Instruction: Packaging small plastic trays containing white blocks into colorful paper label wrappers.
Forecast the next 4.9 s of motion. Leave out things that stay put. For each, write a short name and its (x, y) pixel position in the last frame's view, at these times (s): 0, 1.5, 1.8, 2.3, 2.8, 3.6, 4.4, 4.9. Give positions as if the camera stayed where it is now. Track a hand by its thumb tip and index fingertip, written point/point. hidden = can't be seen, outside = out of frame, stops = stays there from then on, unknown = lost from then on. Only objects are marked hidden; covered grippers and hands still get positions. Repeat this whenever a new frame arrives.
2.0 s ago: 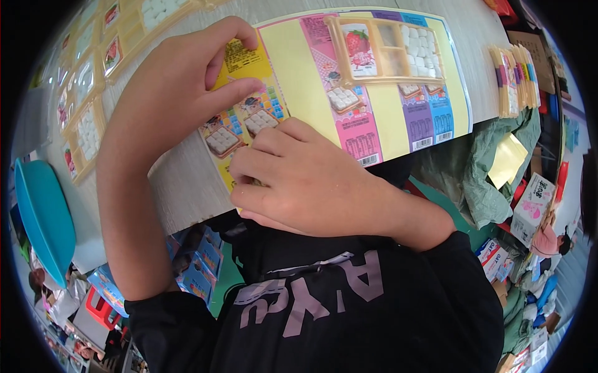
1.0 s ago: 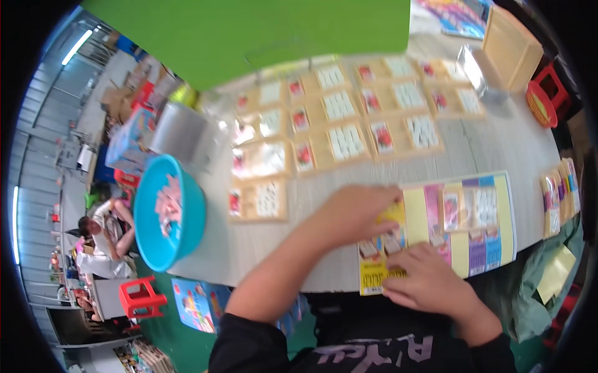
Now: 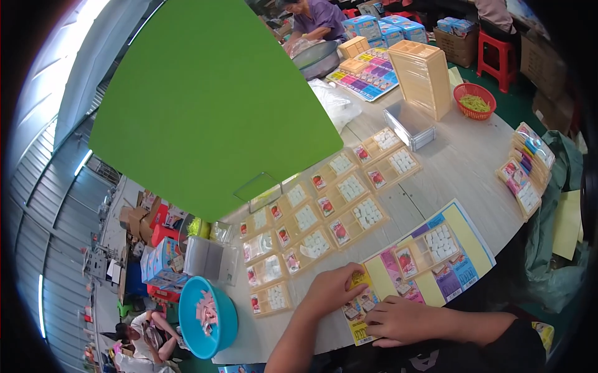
yellow paper label: (368, 299) (385, 290) (391, 288) (380, 280) (375, 282) (421, 213) (418, 235) (416, 243)
left hand: (364, 287)/(359, 271) (379, 289)/(379, 266) (379, 292)/(380, 269) (363, 295)/(357, 260) (364, 308)/(351, 262) (359, 308)/(348, 260) (380, 232)/(381, 220) (394, 195)/(401, 200)
right hand: (378, 341)/(372, 332) (392, 322)/(394, 314) (404, 307)/(407, 300) (392, 301)/(394, 295) (395, 290)/(396, 284) (445, 235)/(447, 225) (464, 269)/(476, 262) (446, 280)/(452, 265)

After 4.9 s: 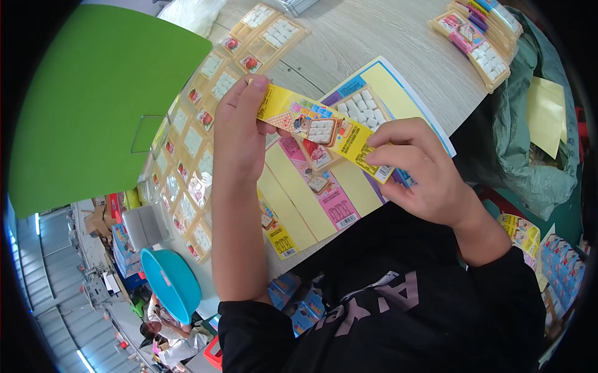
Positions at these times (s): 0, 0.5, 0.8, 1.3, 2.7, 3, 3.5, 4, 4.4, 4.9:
yellow paper label: (322, 131) (329, 135) (331, 133) (334, 134) (354, 111) (352, 106) (374, 82) (379, 96) (355, 108) (289, 86)
plastic tray of white blocks: (350, 117) (350, 117) (350, 117) (350, 117) (350, 117) (350, 117) (350, 117) (359, 118) (341, 118) (252, 120)
left hand: (258, 78)/(275, 81) (302, 95)/(296, 72) (307, 100)/(300, 74) (315, 99)/(313, 79) (339, 78)/(336, 61) (342, 74)/(337, 51) (361, 74)/(344, 44) (362, 82)/(346, 49) (336, 75)/(310, 47) (227, 132)/(208, 113)
right hand: (376, 178)/(372, 161) (375, 190)/(365, 185) (377, 193)/(364, 186) (379, 195)/(364, 188) (385, 158)/(370, 151) (381, 162)/(368, 144) (403, 117)/(385, 83) (397, 111)/(367, 83) (394, 110)/(370, 82) (347, 104)/(306, 72)

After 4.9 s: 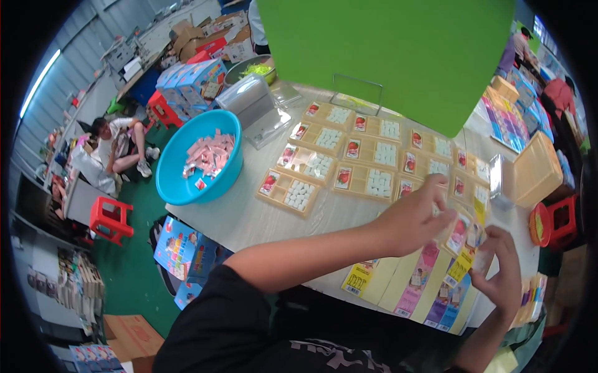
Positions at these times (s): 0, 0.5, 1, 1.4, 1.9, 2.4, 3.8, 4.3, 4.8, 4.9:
yellow paper label: (472, 238) (392, 190) (381, 197) (382, 205) (365, 201) (358, 203) (337, 177) (339, 160) (353, 176) (352, 177)
plastic tray of white blocks: (470, 241) (398, 195) (388, 202) (391, 215) (377, 207) (364, 208) (350, 171) (340, 147) (368, 171) (366, 171)
left hand: (447, 217)/(442, 187) (381, 181)/(381, 163) (377, 189)/(372, 168) (372, 205)/(370, 183) (362, 195)/(347, 166) (349, 183)/(336, 160) (321, 152)/(320, 148) (312, 139)/(309, 137) (338, 157)/(339, 156) (340, 159)/(342, 158)
right hand: (474, 273)/(485, 248) (415, 224)/(416, 197) (415, 179)/(420, 162) (410, 169)/(406, 151) (383, 183)/(374, 166) (369, 193)/(362, 192) (354, 206)/(348, 198) (357, 195)/(355, 194) (366, 188)/(363, 173) (364, 187)/(361, 173)

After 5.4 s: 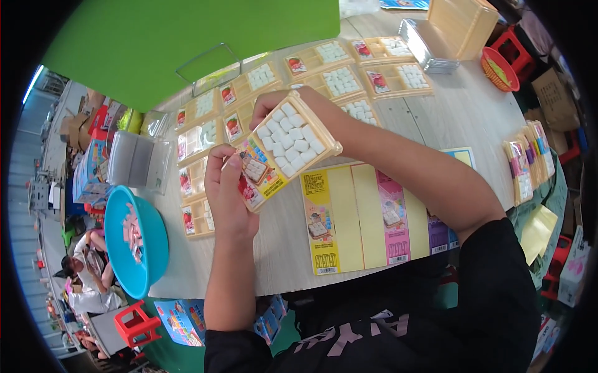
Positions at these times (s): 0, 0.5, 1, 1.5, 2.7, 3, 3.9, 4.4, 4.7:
yellow paper label: (259, 170) (361, 243) (347, 227) (519, 181) hidden hidden (518, 162) stops
plastic tray of white blocks: (278, 151) (369, 256) (354, 235) (522, 188) hidden hidden (509, 182) stops
plastic tray of white blocks: (198, 218) (198, 218) (198, 218) (198, 218) (219, 229) (223, 231) (360, 226) (369, 217) (371, 217)
left hand: (233, 155)/(232, 151) (361, 226)/(358, 218) (327, 183)/(326, 173) (345, 217)/(354, 197) (217, 244)/(205, 232) (226, 250)/(211, 237) (348, 246)/(350, 216) (355, 238)/(366, 212) (362, 241)/(365, 214)
right hand: (258, 135)/(259, 127) (231, 49)/(243, 53) (356, 241)/(338, 216) (515, 203)/(531, 179) unknown

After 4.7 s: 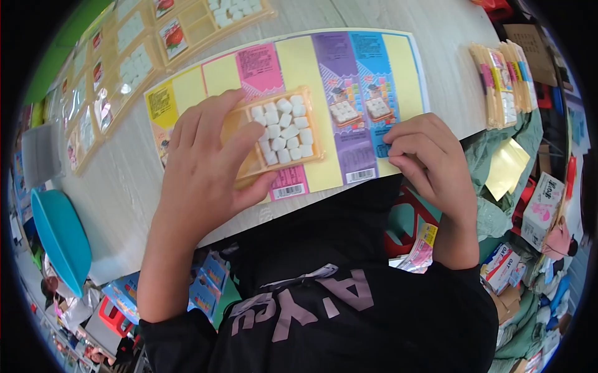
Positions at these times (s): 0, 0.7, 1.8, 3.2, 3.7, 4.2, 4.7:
plastic tray of white blocks: (264, 135) (266, 134) (279, 139) stops
blue paper label: (377, 103) (425, 59) (344, 59) (248, 154) (251, 152) (256, 150) (265, 145)
left hand: (261, 169)/(253, 132) (263, 169)/(256, 133) (240, 152)/(238, 107) (190, 109)/(186, 121) (194, 110)/(186, 120) (204, 109)/(190, 112) (214, 103)/(198, 106)
right hand: (392, 159)/(396, 153) (496, 58)/(490, 54) (498, 141)/(495, 110) (333, 200)/(327, 192) (335, 202)/(329, 196) (336, 198)/(330, 190) (340, 186)/(331, 187)

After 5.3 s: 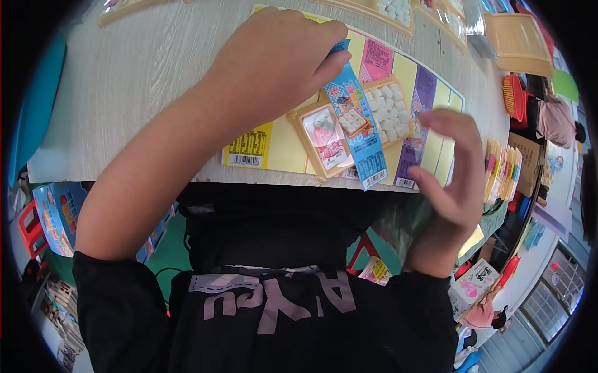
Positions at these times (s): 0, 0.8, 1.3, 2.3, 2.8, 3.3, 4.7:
plastic tray of white blocks: (353, 126) (363, 113) (378, 27) (325, 115) (318, 121) (334, 105) (359, 52)
blue paper label: (352, 117) (361, 100) (380, 17) (332, 81) (319, 96) (335, 79) (330, 47)
left hand: (340, 60)/(325, 43) (344, 56)/(335, 32) (364, 5)/outside (308, 102)/(299, 19) (307, 81)/(289, 16) (317, 63)/outside (317, 6)/outside
right hand: (409, 171)/(423, 128) (393, 136)/(389, 76) (411, 83)/(438, 20) (366, 59)/(364, 47) (337, 88)/(327, 84) (354, 70)/(323, 82) (341, 75)/(338, 29)

